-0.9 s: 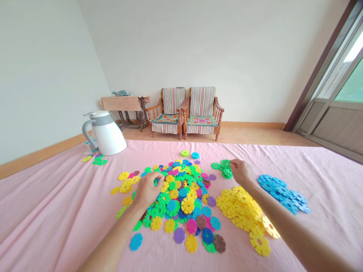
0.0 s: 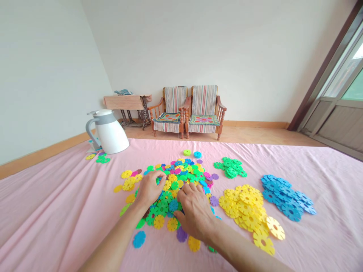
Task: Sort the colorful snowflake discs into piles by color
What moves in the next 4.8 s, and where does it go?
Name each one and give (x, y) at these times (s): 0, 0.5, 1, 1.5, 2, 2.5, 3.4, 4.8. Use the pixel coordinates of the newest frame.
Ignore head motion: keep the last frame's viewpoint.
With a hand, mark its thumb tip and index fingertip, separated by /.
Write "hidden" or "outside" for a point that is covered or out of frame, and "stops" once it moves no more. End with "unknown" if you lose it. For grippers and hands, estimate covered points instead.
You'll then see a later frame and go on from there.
right hand: (176, 213)/(180, 205) (185, 214)/(183, 205) (179, 211)/(177, 202) (183, 215)/(175, 203) (205, 177)/(205, 178) (216, 172)/(213, 171) (193, 189)/(187, 191) (235, 166)/(231, 164)

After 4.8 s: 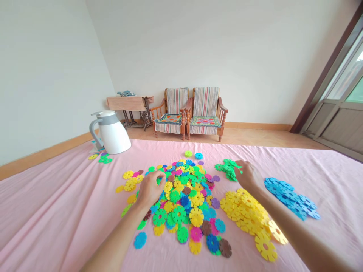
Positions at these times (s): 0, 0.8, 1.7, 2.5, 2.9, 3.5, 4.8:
blue snowflake disc: hidden hidden (192, 193) (197, 193) (273, 181) hidden hidden
left hand: (163, 177)/(166, 177) (136, 186)/(136, 174) (177, 184)/(183, 177) (181, 194)/(187, 189) (181, 193)/(185, 188) (178, 190)/(183, 190) (169, 172)/(169, 173)
right hand: (236, 167)/(233, 166) (244, 200)/(238, 200) (234, 207)/(228, 208) (202, 195)/(196, 194) (271, 179)/(268, 175) (239, 185)/(234, 180) (238, 186)/(234, 188)

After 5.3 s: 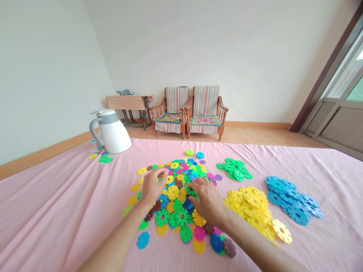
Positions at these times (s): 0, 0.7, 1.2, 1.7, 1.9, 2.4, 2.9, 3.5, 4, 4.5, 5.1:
green snowflake disc: (191, 190) (236, 166) hidden hidden hidden hidden hidden hidden hidden hidden hidden
yellow snowflake disc: hidden (173, 193) (173, 193) (173, 193) (173, 193) (173, 193) (174, 193) (178, 190) (244, 195) hidden hidden
blue snowflake disc: hidden hidden hidden hidden hidden hidden hidden hidden hidden (205, 182) (197, 182)
right hand: (191, 196)/(188, 191) (239, 165)/(234, 164) (180, 195)/(175, 190) (181, 193)/(181, 199) (206, 180)/(204, 189) (242, 189)/(238, 191) (177, 199)/(175, 198) (184, 192)/(182, 198) (247, 190)/(241, 192) (202, 181)/(200, 179) (199, 180)/(197, 185)

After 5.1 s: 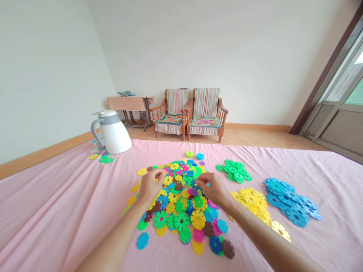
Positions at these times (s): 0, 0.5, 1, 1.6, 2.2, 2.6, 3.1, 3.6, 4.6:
yellow snowflake disc: (198, 219) (198, 219) (198, 219) (198, 219) (198, 219) (198, 219) (198, 219) (198, 219) (197, 238)
blue snowflake disc: (196, 184) (269, 183) hidden hidden hidden hidden hidden hidden hidden
yellow snowflake disc: hidden hidden hidden hidden (178, 187) (194, 198) (249, 203) hidden hidden
left hand: (165, 172)/(166, 175) (165, 172)/(167, 174) (165, 172)/(165, 174) (169, 199)/(173, 196) (171, 184)/(175, 187) (188, 191)/(191, 196) (190, 217)/(197, 210) (188, 217)/(193, 211) (190, 250)/(195, 238)
right hand: (199, 181)/(197, 186) (274, 180)/(271, 181) (226, 204)/(217, 199) (208, 202)/(201, 207) (209, 203)/(202, 201) (203, 205)/(200, 201) (249, 198)/(249, 203) (237, 194)/(234, 197) (254, 198)/(250, 198)

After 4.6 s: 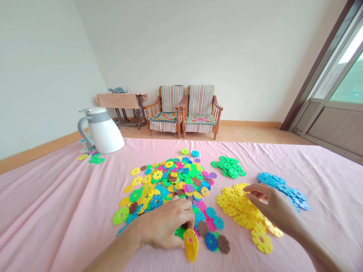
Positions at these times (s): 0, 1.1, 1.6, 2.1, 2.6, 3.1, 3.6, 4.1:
blue snowflake disc: hidden hidden hidden hidden hidden (228, 192) (270, 180) hidden
left hand: (186, 249)/(190, 236) (200, 230)/(203, 218) (181, 184)/(180, 186) (188, 163)/(191, 161) (185, 169)/(186, 175) (210, 193)/(215, 192) (161, 174)/(171, 168) (166, 167)/(171, 169)
right hand: (248, 193)/(244, 193) (248, 192)/(244, 193) (237, 194)/(233, 193) (238, 192)/(232, 193) (229, 197)/(224, 202) (232, 194)/(231, 196) (280, 182)/(277, 180) (267, 188)/(264, 185)

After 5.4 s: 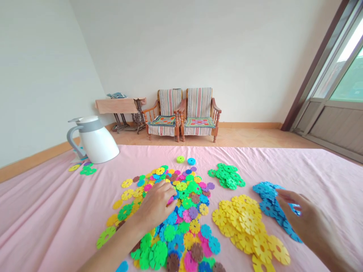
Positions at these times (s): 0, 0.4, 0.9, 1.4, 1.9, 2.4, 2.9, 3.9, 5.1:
blue snowflake disc: hidden hidden hidden (223, 244) (283, 206) hidden hidden hidden hidden
green snowflake disc: hidden hidden hidden (182, 195) (182, 195) (197, 207) (232, 195) hidden hidden
left hand: (174, 198)/(177, 201) (173, 200)/(176, 195) (169, 186)/(172, 189) (217, 242)/(222, 246) (180, 200)/(189, 194) (196, 208)/(196, 205) (196, 218)/(202, 221) (156, 184)/(159, 184) (156, 194)/(169, 187)
right hand: (277, 198)/(275, 194) (267, 201)/(264, 197) (262, 203)/(257, 200) (221, 239)/(222, 247) (280, 198)/(279, 192) (236, 220)/(230, 217) (231, 194)/(230, 195) (175, 203)/(177, 203) (189, 195)/(185, 199)

